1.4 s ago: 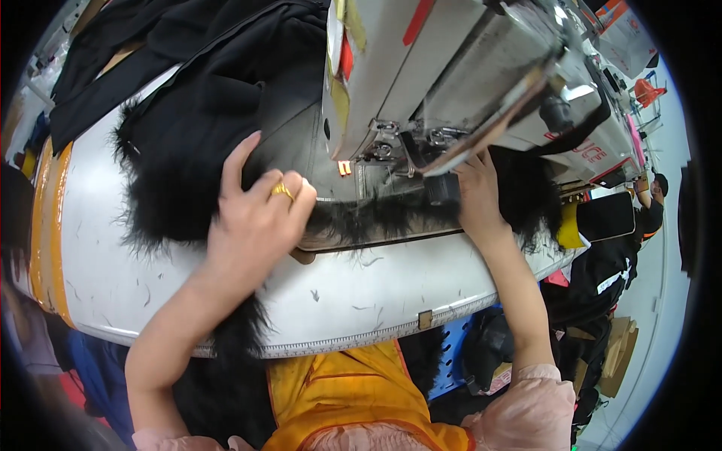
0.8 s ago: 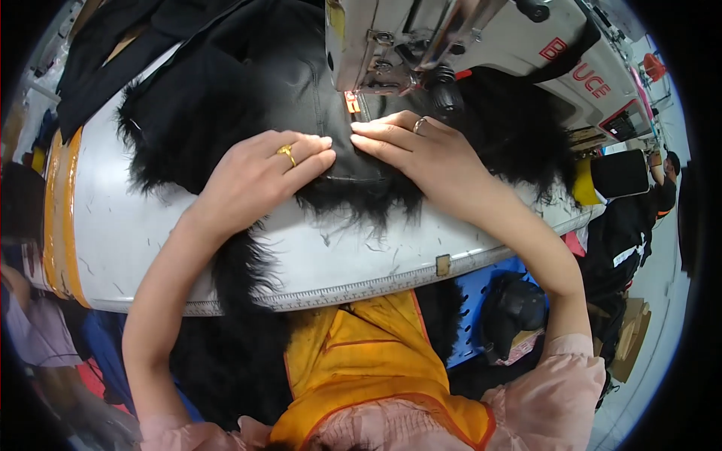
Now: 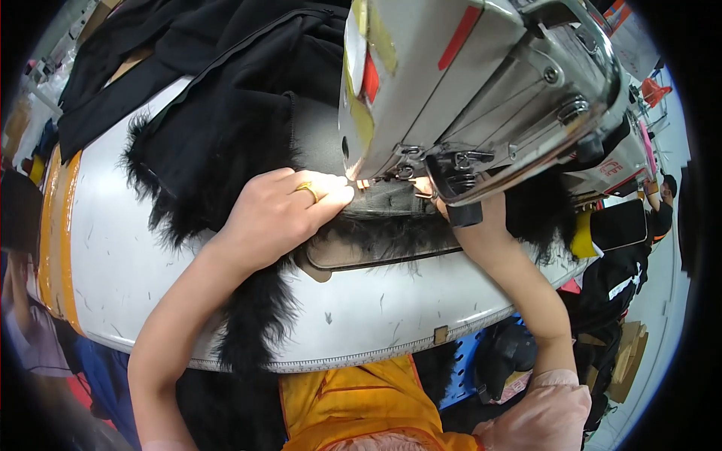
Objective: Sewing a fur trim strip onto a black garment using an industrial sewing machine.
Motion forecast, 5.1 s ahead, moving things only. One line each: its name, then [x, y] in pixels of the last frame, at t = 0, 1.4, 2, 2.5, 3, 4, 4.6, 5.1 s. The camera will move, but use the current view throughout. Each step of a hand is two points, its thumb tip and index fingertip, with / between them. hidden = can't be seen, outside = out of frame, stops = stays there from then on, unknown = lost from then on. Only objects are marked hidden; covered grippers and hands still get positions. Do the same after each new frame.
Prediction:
black garment with fur trim: [299, 141] [307, 162] [291, 131] [297, 137] [320, 168] [306, 180] [310, 155] [300, 171]
left hand: [320, 212]/[341, 194] [317, 242]/[332, 223] [330, 206]/[338, 200] [331, 209]/[340, 203] [301, 240]/[321, 216] [241, 207]/[249, 171] [227, 99]/[224, 83] [116, 207]/[131, 193]
right hand: [432, 197]/[441, 198] [431, 194]/[409, 176] [444, 193]/[449, 199] [439, 192]/[447, 191] [451, 216]/[430, 195] [399, 248]/[369, 220] [386, 261]/[340, 232] [393, 251]/[351, 210]

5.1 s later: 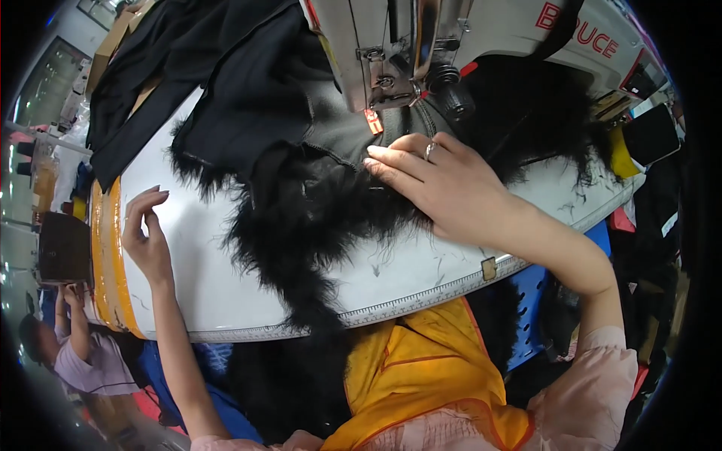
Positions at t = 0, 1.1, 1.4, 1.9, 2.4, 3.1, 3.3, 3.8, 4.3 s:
black garment with fur trim: [322, 135] [334, 126] [338, 126] [331, 126] [332, 130] [337, 127] [336, 119] [329, 112] [330, 133]
left hand: [160, 210]/[171, 192] [351, 205]/[369, 178] [351, 203]/[364, 178] [347, 202]/[359, 172] [347, 205]/[366, 172] [337, 192]/[342, 150] [335, 162]/[331, 135] [355, 176]/[355, 143] [284, 201]/[268, 159]
right hand: [428, 196]/[376, 161] [454, 188]/[413, 157] [456, 196]/[402, 167] [456, 193]/[391, 170] [459, 196]/[393, 175] [462, 199]/[411, 168] [464, 197]/[408, 169] [462, 190]/[391, 161] [443, 183]/[383, 153]

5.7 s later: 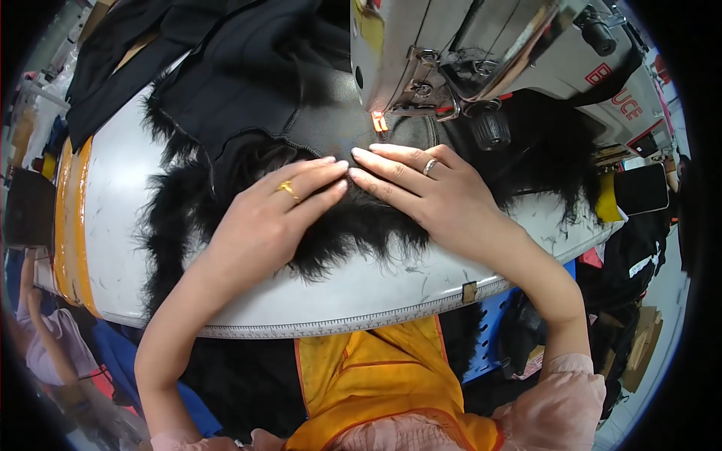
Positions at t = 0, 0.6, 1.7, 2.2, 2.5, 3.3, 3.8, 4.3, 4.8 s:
black garment with fur trim: [322, 124] [318, 115] [314, 98] [314, 96] [322, 91] [318, 109] [317, 103] [312, 111] [316, 121]
left hand: [304, 215]/[336, 188] [335, 181]/[339, 163] [329, 174]/[362, 142] [331, 165]/[363, 137] [336, 156]/[348, 134] [337, 206]/[350, 153] [326, 218]/[356, 170] [375, 188]/[375, 151] [333, 222]/[340, 186]
right hand: [403, 203]/[361, 172] [413, 197]/[364, 168] [464, 170]/[456, 144] [466, 174]/[452, 135] [464, 166]/[447, 129] [462, 176]/[410, 139] [452, 165]/[405, 137] [445, 169]/[400, 142] [467, 157]/[417, 126]

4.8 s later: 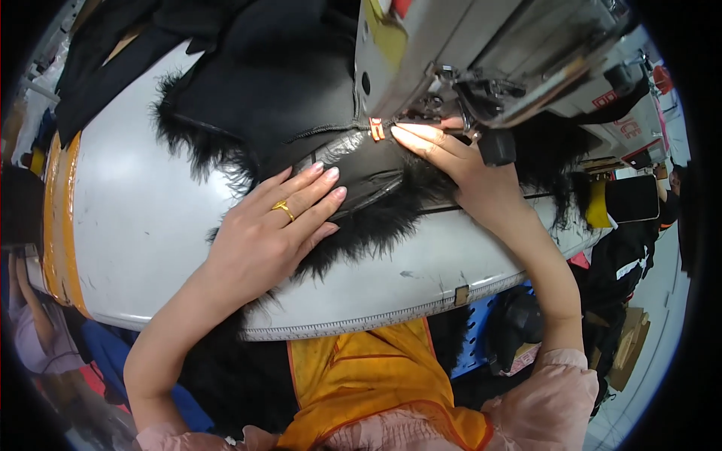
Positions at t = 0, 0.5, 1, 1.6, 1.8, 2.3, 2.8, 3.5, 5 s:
black garment with fur trim: [316, 124] [324, 102] [320, 97] [317, 103] [317, 100] [321, 90] [318, 115] [317, 119] [315, 103]
left hand: [332, 227]/[340, 193] [362, 186]/[368, 152] [365, 184]/[368, 152] [366, 190]/[374, 156] [358, 193]/[371, 156] [306, 201]/[333, 183] [316, 250]/[371, 196] [319, 217]/[349, 192] [335, 178]/[365, 150]
right hand: [464, 165]/[416, 132] [470, 153]/[464, 152] [467, 148]/[459, 136] [442, 172]/[397, 129] [432, 170]/[398, 125] [417, 199]/[385, 172] [419, 185]/[387, 169] [419, 175]/[389, 165] [454, 149]/[450, 143]

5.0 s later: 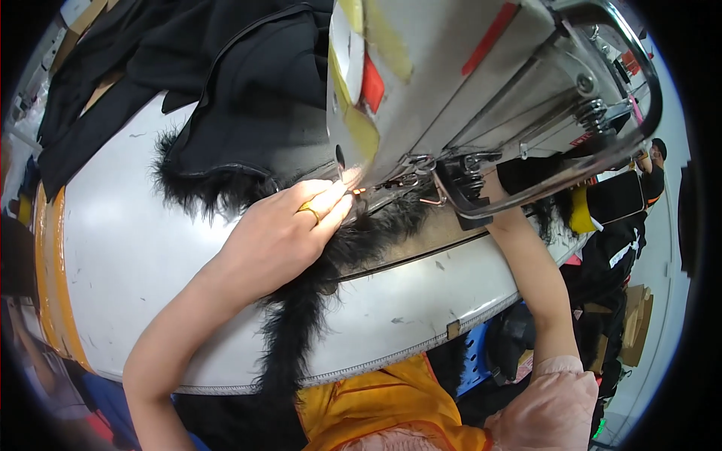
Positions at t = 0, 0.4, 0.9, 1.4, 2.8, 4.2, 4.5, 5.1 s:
black garment with fur trim: [293, 152] [291, 147] [288, 143] [304, 153] [293, 144] [305, 167] [300, 150] [287, 129]
left hand: [320, 230]/[346, 199] [321, 226]/[342, 198] [314, 209]/[345, 194] [310, 225]/[332, 215] [317, 218]/[348, 199] [325, 241]/[351, 221] [307, 230]/[325, 221] [320, 210]/[331, 202]
right hand: [433, 181]/[428, 174] [437, 169]/[440, 169] [432, 173]/[418, 166] [429, 231]/[394, 210] [429, 212]/[420, 199] [408, 255]/[372, 220] [415, 258]/[376, 232] [438, 241]/[389, 209]

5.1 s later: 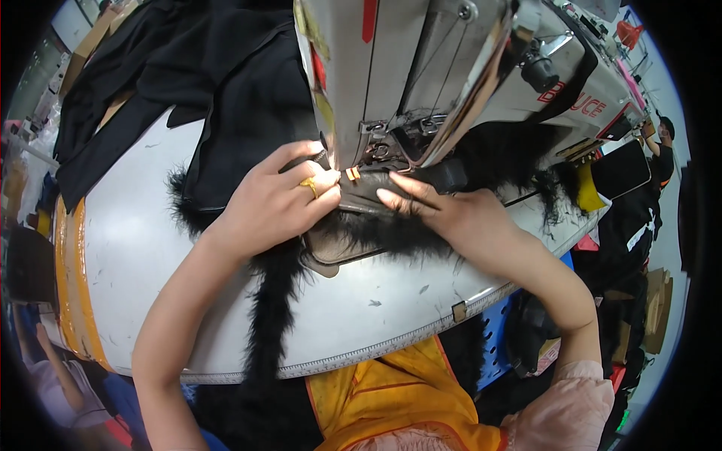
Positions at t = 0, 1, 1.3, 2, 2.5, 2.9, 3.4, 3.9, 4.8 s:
black garment with fur trim: [282, 130] [290, 130] [304, 150] [301, 157] [284, 143] [286, 140] [283, 145] [324, 179] [300, 175]
left hand: [318, 202]/[327, 194] [319, 191]/[335, 179] [320, 208]/[336, 195] [304, 220]/[331, 195] [318, 205]/[334, 187] [331, 192]/[341, 183] [313, 202]/[332, 185] [313, 239]/[347, 222] [291, 240]/[302, 223]
right hand: [438, 226]/[386, 198] [442, 205]/[429, 196] [452, 231]/[428, 211] [425, 231]/[382, 200] [428, 203]/[421, 198] [437, 188]/[426, 180] [430, 194]/[411, 178] [452, 266]/[419, 229] [369, 235]/[346, 221]

